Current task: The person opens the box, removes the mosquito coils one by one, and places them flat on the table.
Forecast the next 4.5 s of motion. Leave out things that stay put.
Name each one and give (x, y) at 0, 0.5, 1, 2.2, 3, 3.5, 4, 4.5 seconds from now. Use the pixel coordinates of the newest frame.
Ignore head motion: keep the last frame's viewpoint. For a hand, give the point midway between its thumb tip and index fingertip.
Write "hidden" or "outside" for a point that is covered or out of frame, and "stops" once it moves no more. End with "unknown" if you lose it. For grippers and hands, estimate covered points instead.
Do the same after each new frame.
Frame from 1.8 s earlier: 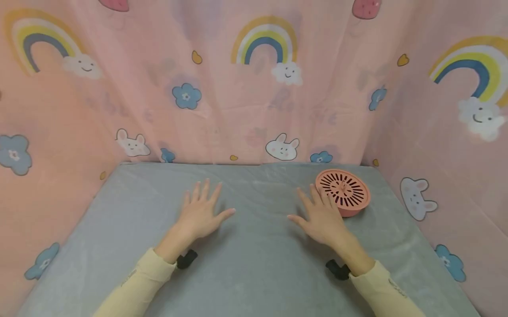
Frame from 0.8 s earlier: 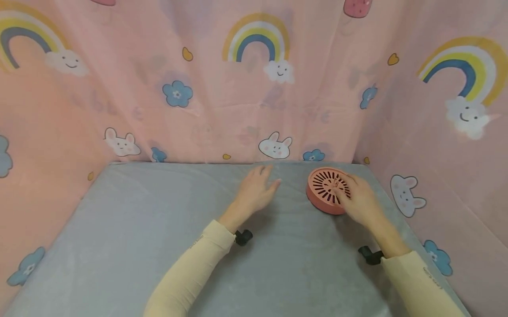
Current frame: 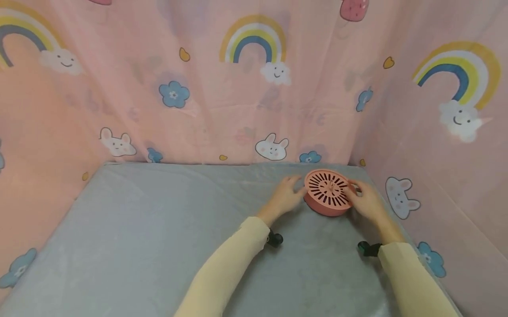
round pink box base: (329, 197) (330, 197) (329, 197) (294, 187) (257, 190) (244, 196) (242, 199) (242, 199)
pink slotted lid: (329, 188) (331, 188) (330, 188) (294, 177) (257, 181) (244, 188) (242, 191) (242, 191)
left hand: (310, 181) (316, 184) (318, 184) (282, 174) (244, 179) (232, 185) (232, 189) (233, 191)
right hand: (352, 183) (350, 185) (351, 185) (318, 174) (282, 177) (269, 186) (267, 188) (270, 183)

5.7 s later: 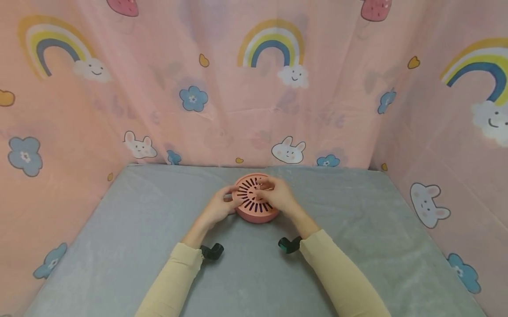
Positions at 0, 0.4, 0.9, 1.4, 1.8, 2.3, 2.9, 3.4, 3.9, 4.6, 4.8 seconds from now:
pink slotted lid: (258, 195) (257, 194) (259, 191) (270, 189) (286, 183) (299, 176) (296, 184) stops
right hand: (263, 185) (262, 186) (264, 184) (277, 180) (293, 175) (306, 168) (304, 175) (304, 177) (305, 173) (282, 173) (272, 176)

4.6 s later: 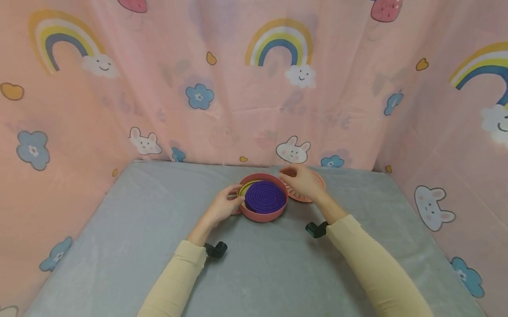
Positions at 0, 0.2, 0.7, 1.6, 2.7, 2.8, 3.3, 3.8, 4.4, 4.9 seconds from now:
purple mosquito coil: (265, 196) (265, 196) (265, 197) (264, 196) (270, 189) (274, 188) (294, 188) (320, 188) (342, 194) (347, 200)
right hand: (286, 173) (277, 175) (264, 181) (263, 183) (279, 173) (283, 171) (304, 171) (331, 172) (354, 179) (360, 185)

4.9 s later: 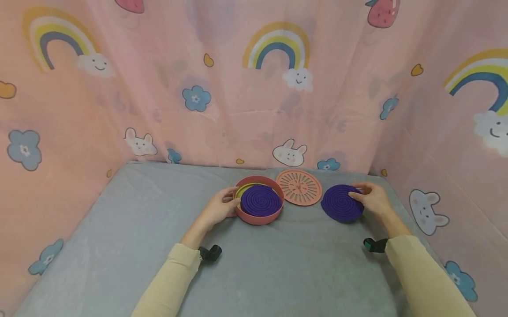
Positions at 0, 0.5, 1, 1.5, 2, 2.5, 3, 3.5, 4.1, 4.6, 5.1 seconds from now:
right hand: (356, 188) (354, 191) (356, 184) (342, 175) (317, 174) (288, 181) (273, 182) (264, 181) (259, 185) (260, 183) (266, 184)

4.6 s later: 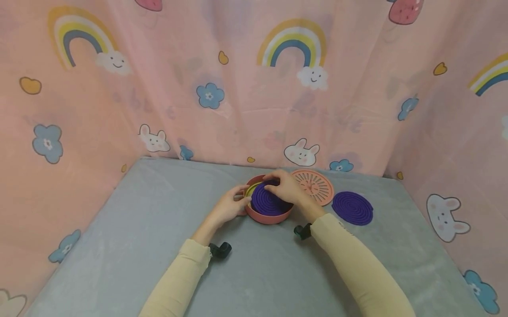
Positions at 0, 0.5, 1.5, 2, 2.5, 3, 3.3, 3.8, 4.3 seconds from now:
purple mosquito coil: (271, 197) (272, 197) (284, 193) (307, 197) (337, 199) (366, 204) (385, 207) (400, 219) (400, 226)
right hand: (271, 182) (277, 183) (298, 180) (321, 185) (354, 188) (384, 195) (401, 201) (417, 211) (417, 223)

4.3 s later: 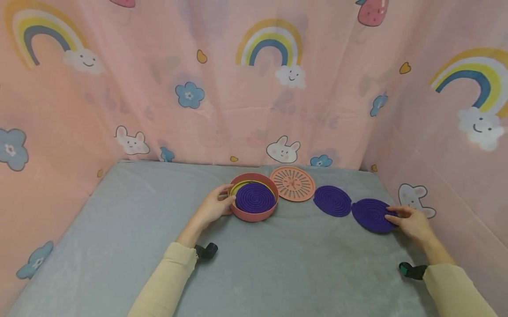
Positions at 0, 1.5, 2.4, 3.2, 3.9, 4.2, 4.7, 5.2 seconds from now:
right hand: (390, 212) (348, 186) (295, 176) (263, 179) (253, 182) (253, 185) (255, 181) (260, 182)

